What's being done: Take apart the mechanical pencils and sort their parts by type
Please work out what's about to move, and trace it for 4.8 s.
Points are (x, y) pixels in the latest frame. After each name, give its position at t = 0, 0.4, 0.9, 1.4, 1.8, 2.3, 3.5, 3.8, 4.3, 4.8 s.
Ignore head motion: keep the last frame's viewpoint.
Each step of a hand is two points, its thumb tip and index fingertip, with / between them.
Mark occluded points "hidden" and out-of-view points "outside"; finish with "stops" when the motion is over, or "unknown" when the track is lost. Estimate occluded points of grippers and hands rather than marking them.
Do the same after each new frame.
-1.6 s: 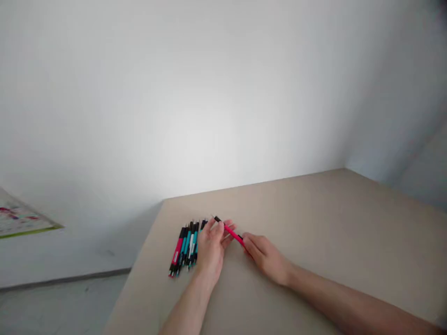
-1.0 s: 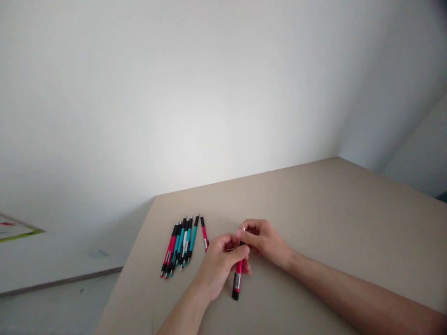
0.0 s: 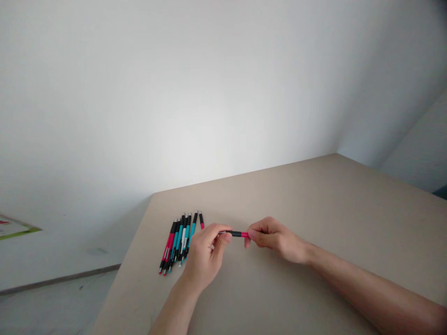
pink pen barrel with black clip: (247, 234) (246, 234) (247, 232) (250, 225) (253, 216) (247, 215) (255, 208) (258, 203) (254, 211) (251, 213)
black pen grip with metal tip: (235, 234) (230, 238) (230, 237) (232, 234) (240, 243) (245, 251) (238, 260) (235, 262) (234, 255) (233, 256)
long thin white refill: hidden hidden hidden hidden hidden hidden (246, 235) (245, 233) (236, 226) (237, 227)
left hand: (228, 233)/(232, 233) (222, 229)/(213, 255) (224, 231)/(221, 252) (229, 230)/(228, 249) (241, 236)/(245, 254) (248, 239)/(251, 242) (247, 238)/(249, 253) (244, 240)/(244, 256) (238, 234)/(240, 245) (239, 234)/(239, 245)
right hand: (245, 232)/(247, 252) (245, 237)/(244, 245) (247, 234)/(243, 238) (248, 226)/(244, 216) (252, 218)/(249, 213) (247, 223)/(242, 222) (250, 218)/(245, 211) (254, 209)/(250, 204) (252, 211)/(248, 214) (246, 221)/(245, 221)

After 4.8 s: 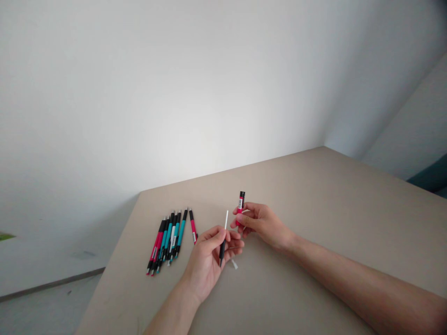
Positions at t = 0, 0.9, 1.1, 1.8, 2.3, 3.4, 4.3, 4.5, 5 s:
pink pen barrel with black clip: (240, 207) (227, 217) (224, 222) (264, 199) stops
black pen grip with metal tip: (222, 251) (220, 248) (220, 246) (229, 241) hidden hidden (245, 216) stops
long thin white refill: (226, 221) (226, 219) (225, 217) (238, 217) (270, 192) (241, 203) (247, 193) stops
left hand: (228, 228)/(228, 240) (230, 227)/(230, 239) (228, 226)/(230, 238) (238, 223)/(241, 237) (267, 196)/(272, 203) (243, 212)/(245, 224) (251, 197)/(249, 209) (249, 197)/(248, 209) (248, 200)/(249, 208)
right hand: (235, 215)/(235, 215) (232, 231)/(230, 235) (230, 238)/(233, 245) (268, 227)/(271, 229) (282, 198)/(285, 203) (275, 199)/(279, 203) (266, 195)/(267, 201) (266, 200)/(270, 204) (273, 199)/(276, 204)

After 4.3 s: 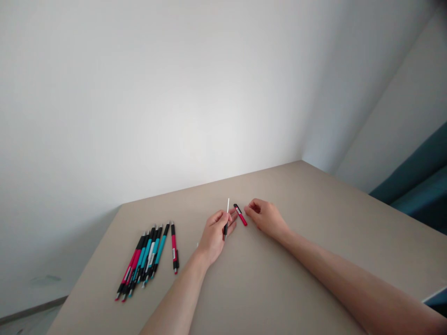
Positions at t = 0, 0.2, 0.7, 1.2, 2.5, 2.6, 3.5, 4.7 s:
black pen grip with metal tip: (225, 231) (223, 231) (223, 233) (224, 234) (232, 243) (231, 244) hidden hidden
long thin white refill: (228, 207) (225, 207) (226, 207) (227, 207) (253, 210) (253, 210) (253, 211) (237, 198)
small metal spring: hidden hidden hidden hidden (241, 227) (241, 227) (241, 224) (230, 214)
left hand: (231, 211)/(229, 223) (229, 211)/(228, 223) (228, 214)/(229, 222) (229, 214)/(231, 222) (242, 232)/(250, 231) (242, 229)/(249, 232) (240, 224)/(245, 233) (232, 216)/(231, 229)
right hand: (247, 208)/(248, 214) (248, 213)/(251, 217) (254, 212)/(257, 217) (252, 208)/(254, 212) (257, 198)/(256, 205) (256, 199)/(256, 207) (244, 219)/(244, 226) (254, 209)/(256, 211)

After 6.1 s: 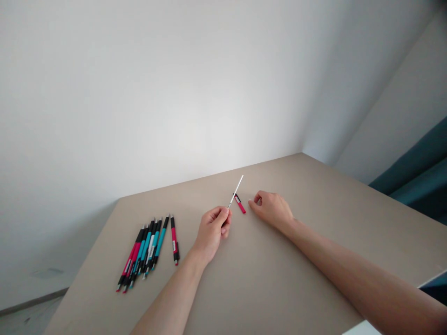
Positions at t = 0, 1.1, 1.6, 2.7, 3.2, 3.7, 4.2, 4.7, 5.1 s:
long thin white refill: (236, 191) (261, 188) (258, 219) (255, 232) (255, 232) stops
small metal spring: (228, 207) (239, 216) (239, 215) (240, 216) (240, 215) (241, 216) (241, 216) (244, 220) (245, 226)
left hand: (231, 208)/(231, 219) (239, 217)/(241, 226) (240, 216)/(241, 226) (240, 217)/(241, 226) (239, 217)/(241, 226) (239, 217)/(241, 227) (239, 218)/(240, 227) (244, 225)/(244, 239) (246, 225)/(245, 238)
right hand: (253, 200)/(257, 203) (261, 184)/(257, 194) (253, 216)/(263, 224) (251, 227)/(261, 234) (251, 227)/(261, 234) (252, 227)/(261, 233) (253, 228)/(262, 234) (246, 223)/(243, 225) (247, 227)/(250, 231)

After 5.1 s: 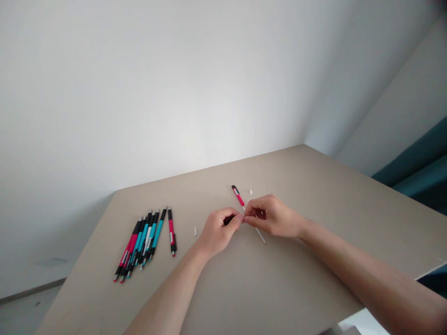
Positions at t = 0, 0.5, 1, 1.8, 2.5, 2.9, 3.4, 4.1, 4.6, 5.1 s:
black pen grip with metal tip: (228, 220) (229, 210) (234, 208) (239, 210) (277, 232) stops
small metal spring: (243, 218) (245, 226) (246, 226) (247, 227) (248, 226) (249, 232) stops
small white notched plastic piece: (251, 192) (251, 192) (251, 192) (251, 192) (251, 192) (251, 192) (250, 190) (247, 206) stops
left hand: (244, 216)/(243, 229) (232, 214)/(238, 205) (234, 207)/(229, 204) (235, 211)/(239, 204) (248, 229)/(252, 225) (247, 227)/(253, 232) (245, 227)/(254, 231) (247, 226)/(255, 227) (259, 232)/(259, 219) (203, 211)/(209, 208)
right hand: (246, 219)/(248, 223) (252, 226)/(253, 230) (243, 225)/(244, 219) (243, 207)/(240, 208) (283, 240)/(290, 248) (262, 205)/(269, 208) (250, 190)/(249, 190) (250, 203)/(249, 205) (251, 203)/(251, 207) (251, 201)/(248, 203)

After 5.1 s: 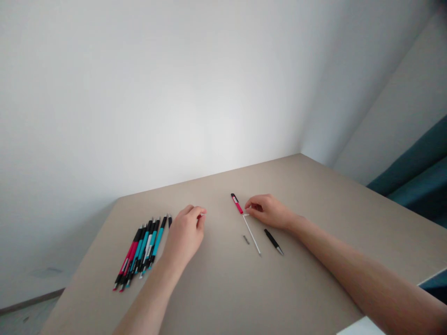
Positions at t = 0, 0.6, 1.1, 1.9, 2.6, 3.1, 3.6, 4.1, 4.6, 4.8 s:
small white plastic tube: (197, 239) (198, 241) (216, 233) (241, 221) (238, 226) stops
left hand: (203, 218)/(209, 216) (193, 233)/(206, 239) (215, 231)/(220, 237) (238, 222)/(243, 217) (235, 221)/(245, 223) (236, 225)/(240, 224) (239, 235)/(239, 228) (234, 228)/(238, 227) (228, 222)/(233, 226) (221, 218)/(225, 217)
right hand: (249, 209)/(247, 212) (251, 211)/(246, 211) (248, 214)/(247, 216) (252, 213)/(247, 213) (246, 214)/(245, 216) (251, 215)/(250, 218) (268, 233)/(276, 239) (257, 228)/(268, 235) (253, 219)/(250, 221) (254, 214)/(251, 216)

